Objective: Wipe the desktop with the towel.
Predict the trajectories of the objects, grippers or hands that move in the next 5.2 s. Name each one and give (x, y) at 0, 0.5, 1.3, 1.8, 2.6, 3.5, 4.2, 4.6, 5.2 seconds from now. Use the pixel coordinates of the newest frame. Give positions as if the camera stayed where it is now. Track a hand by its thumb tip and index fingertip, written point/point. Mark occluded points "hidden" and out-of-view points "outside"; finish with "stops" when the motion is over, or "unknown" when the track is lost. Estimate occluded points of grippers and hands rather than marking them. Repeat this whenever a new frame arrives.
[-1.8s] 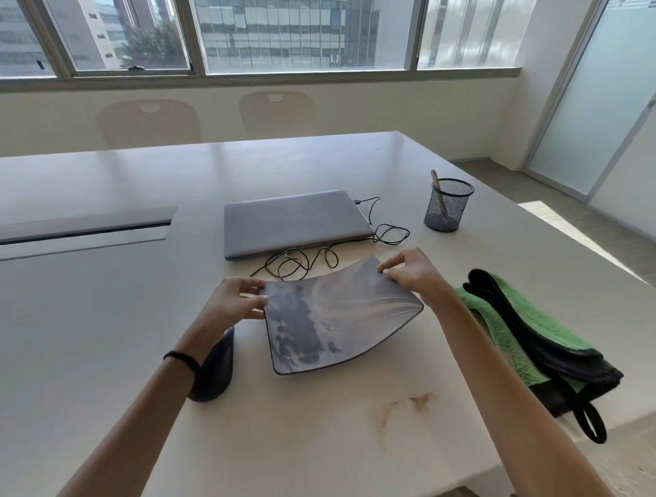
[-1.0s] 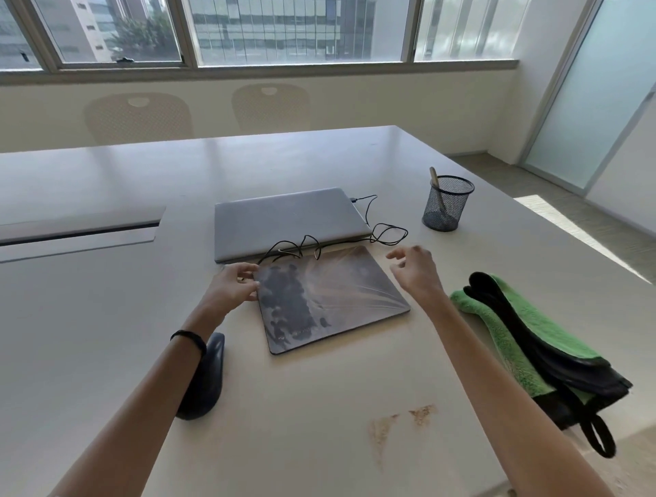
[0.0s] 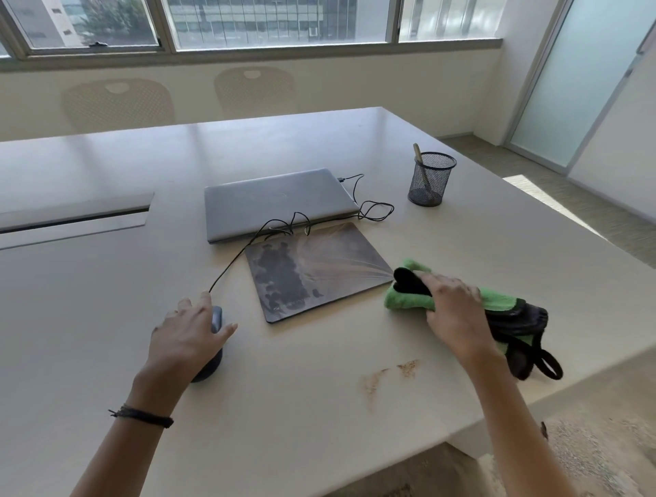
green towel with black trim: (469, 309) (460, 322) (426, 291) (352, 327) (267, 328) (310, 362) (467, 303) (446, 331) (397, 372)
black wired mouse: (205, 343) (205, 342) (184, 336) (182, 331) (169, 315) (188, 335) stops
left hand: (237, 317)/(207, 296) (232, 319)/(200, 293) (202, 313)/(178, 291) (196, 309)/(173, 287) (182, 293)/(161, 272) (204, 315)/(182, 303) (297, 302)/(298, 268) (311, 296)/(325, 275) (333, 303)/(337, 275)
right hand: (430, 303)/(417, 263) (429, 314)/(396, 276) (392, 269)/(371, 231) (325, 319)/(283, 294) (232, 322)/(208, 314) (336, 373)/(277, 401) (445, 305)/(412, 270) (433, 341)/(389, 301) (420, 398)/(357, 398)

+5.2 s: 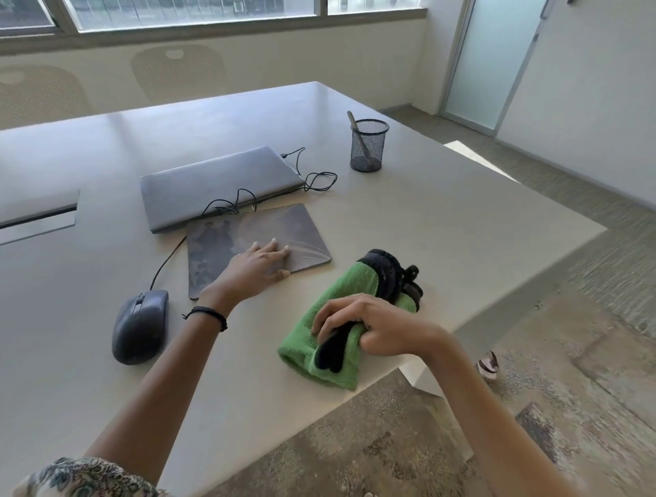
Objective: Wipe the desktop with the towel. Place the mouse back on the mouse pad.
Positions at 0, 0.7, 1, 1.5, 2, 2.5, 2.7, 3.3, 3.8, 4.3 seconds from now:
green towel with black trim: (352, 318) (500, 333) (545, 320) (505, 262) (462, 228) (456, 232) (449, 235) stops
left hand: (288, 271)/(289, 245) (314, 260)/(311, 241) (378, 255)/(376, 239) (470, 231)/(478, 232) (444, 178)/(446, 190) (413, 194)/(430, 196) (407, 199)/(424, 201) (399, 219)/(403, 238) (364, 220)/(363, 224) (233, 233)/(203, 213)
right hand: (372, 334)/(318, 346) (528, 356)/(469, 356) (560, 314)/(517, 287) (498, 230)/(489, 210) (437, 186)/(442, 178) (437, 180)/(428, 183) (424, 190)/(422, 187) (464, 184)/(454, 183) (453, 172)/(440, 164) (344, 198)/(334, 197)

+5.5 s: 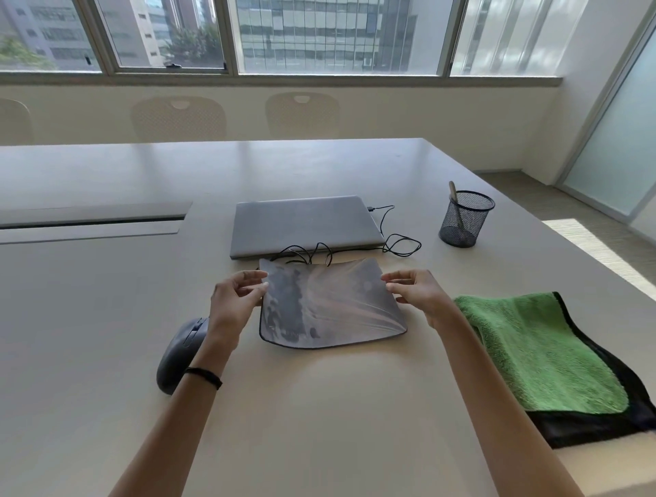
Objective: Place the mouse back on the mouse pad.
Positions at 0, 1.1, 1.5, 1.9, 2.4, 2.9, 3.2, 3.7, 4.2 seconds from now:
gray patterned mouse pad: (328, 305) (337, 364) (338, 375) stops
black wired mouse: (180, 355) (180, 355) (180, 355) (180, 355) (193, 351) (193, 348) (203, 346) (287, 343) (328, 350)
left hand: (266, 285)/(265, 276) (261, 339)/(265, 326) (255, 363)/(255, 350) (254, 348)/(256, 349) (232, 334)/(209, 304) (223, 336)/(201, 302) (229, 332)/(212, 296) (315, 328)/(300, 287) (351, 335)/(338, 299)
right hand: (388, 288)/(381, 281) (408, 337)/(397, 330) (405, 338)/(401, 340) (417, 320)/(413, 328) (407, 314)/(406, 324) (407, 301)/(402, 323) stops

